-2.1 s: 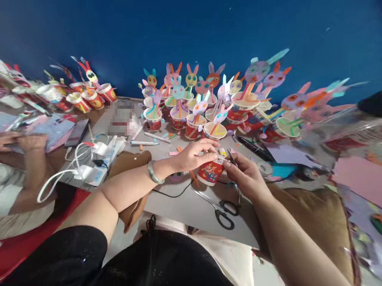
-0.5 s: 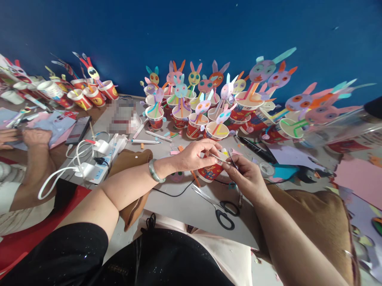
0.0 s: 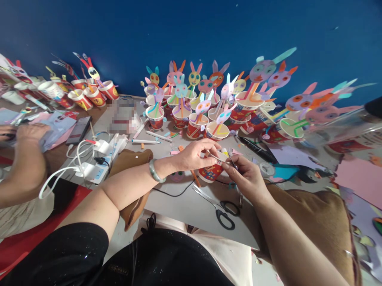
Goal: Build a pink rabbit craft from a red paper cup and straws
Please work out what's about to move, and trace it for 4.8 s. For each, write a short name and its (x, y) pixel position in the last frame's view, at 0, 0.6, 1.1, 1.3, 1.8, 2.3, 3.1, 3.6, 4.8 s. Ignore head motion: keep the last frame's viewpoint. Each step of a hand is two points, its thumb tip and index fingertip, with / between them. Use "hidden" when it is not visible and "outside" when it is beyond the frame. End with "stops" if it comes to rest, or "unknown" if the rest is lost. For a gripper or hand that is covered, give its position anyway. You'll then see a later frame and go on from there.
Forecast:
red paper cup: (211, 168) (211, 168) (211, 168) (212, 168) (217, 158) (221, 155) (222, 158) (218, 163) (216, 160)
small dark-handled scissors: (232, 163) (233, 162) (234, 162) (234, 162) (242, 160) (259, 157) (246, 175) (248, 170) (237, 171)
left hand: (216, 161)/(216, 160) (216, 162)/(216, 160) (212, 164)/(216, 159) (211, 164)/(216, 159) (224, 179)/(226, 138) (216, 161)/(223, 145) (227, 171)/(228, 143) (221, 167)/(225, 151) (216, 170)/(220, 147)
right hand: (222, 164)/(225, 168) (222, 163)/(227, 168) (222, 163)/(226, 167) (223, 162)/(226, 167) (230, 159)/(233, 165) (245, 156)/(241, 150) (231, 168)/(234, 158) (233, 163)/(232, 164) (225, 167)/(226, 161)

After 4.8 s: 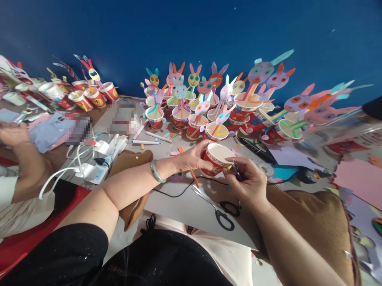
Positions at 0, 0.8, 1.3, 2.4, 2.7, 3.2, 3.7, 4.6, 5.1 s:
small dark-handled scissors: (236, 172) (232, 171) (232, 172) (231, 172) (231, 172) (232, 177) (228, 182) (236, 173) (231, 174)
left hand: (215, 171)/(219, 148) (216, 175)/(219, 146) (218, 175)/(219, 146) (219, 176)/(219, 146) (218, 175)/(218, 147) (220, 179)/(223, 146) (225, 181)/(225, 147) (223, 175)/(220, 145) (221, 176)/(218, 147)
right hand: (224, 168)/(225, 161) (221, 170)/(224, 168) (221, 170)/(223, 167) (221, 170)/(224, 171) (220, 169)/(223, 169) (219, 171)/(222, 171) (221, 178)/(218, 174) (223, 168)/(225, 161) (220, 168)/(219, 164)

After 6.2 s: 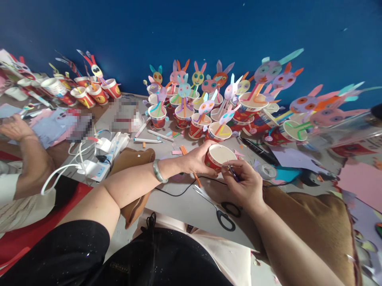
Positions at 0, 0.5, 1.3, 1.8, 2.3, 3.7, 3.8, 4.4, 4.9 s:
left hand: (220, 178)/(220, 148) (219, 176)/(221, 147) (218, 176)/(221, 146) (218, 178)/(224, 147) (221, 177)/(222, 148) (220, 168)/(216, 166) (220, 168)/(217, 166) (216, 167)/(217, 164) (216, 167)/(218, 168)

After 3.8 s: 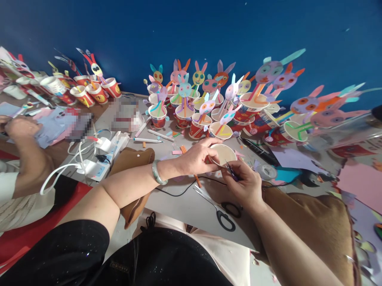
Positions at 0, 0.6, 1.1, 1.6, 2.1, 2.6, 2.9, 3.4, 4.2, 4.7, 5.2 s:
red paper cup: (221, 156) (220, 157) (220, 158) (218, 158) (217, 157) (217, 156) (217, 155) (215, 157) (211, 154) (211, 151) (209, 150)
small dark-handled scissors: (232, 172) (233, 172) (234, 173) (236, 171) (231, 167) (230, 165) (230, 165) (231, 164) (228, 166) (228, 166) (225, 164)
left hand: (221, 168)/(218, 166) (217, 167)/(218, 165) (217, 167)/(218, 168) (223, 156)/(218, 157) (221, 154)/(219, 156) (218, 156)/(216, 158) (217, 155)/(215, 158) (218, 156)/(215, 156) (214, 155)/(212, 158) (216, 156)/(214, 160) (213, 154)/(213, 161)
right hand: (223, 170)/(224, 170) (223, 170)/(225, 171) (223, 168)/(224, 170) (224, 169)/(230, 169) (225, 166)/(226, 168) (224, 164)/(225, 168) (224, 164)/(225, 168) (223, 164)/(226, 168) (221, 164)/(223, 169) (222, 165)/(224, 167) (219, 164)/(223, 172)

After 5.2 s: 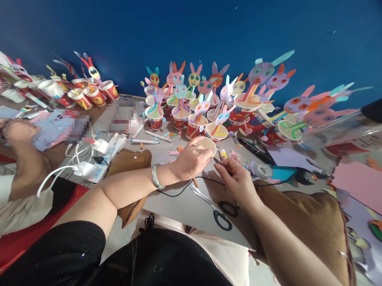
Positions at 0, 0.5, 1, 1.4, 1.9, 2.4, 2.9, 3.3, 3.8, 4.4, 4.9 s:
red paper cup: (205, 150) (205, 151) (206, 151) (206, 151) (211, 148) (213, 146) (213, 146) (212, 147) (208, 158) (210, 158) (212, 149)
left hand: (209, 154)/(209, 160) (209, 156)/(208, 162) (210, 155)/(209, 161) (210, 157)/(211, 160) (215, 157)/(215, 157) (214, 155)/(212, 158) (211, 156)/(212, 159) (213, 156)/(212, 160) (215, 149)/(213, 149) (216, 151)/(212, 151) (215, 154)/(211, 158)

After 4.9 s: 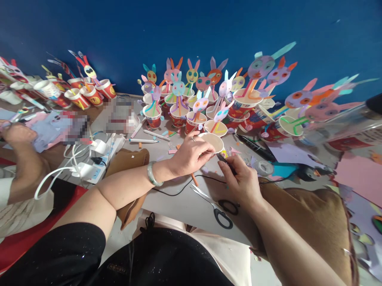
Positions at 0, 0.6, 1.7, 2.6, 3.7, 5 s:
red paper cup: (211, 147) (211, 146) (210, 151) (220, 152) (231, 145) (221, 134)
small dark-handled scissors: (224, 160) (226, 164) (224, 159) (242, 162) hidden (228, 171)
left hand: (214, 151)/(210, 156) (214, 154)/(212, 158) (212, 150)/(212, 152) (215, 141)/(212, 140) (218, 150)/(216, 155) (219, 150)/(220, 148)
right hand: (219, 162)/(224, 168) (217, 161)/(223, 167) (219, 161)/(224, 168) (212, 167)/(233, 161) unknown

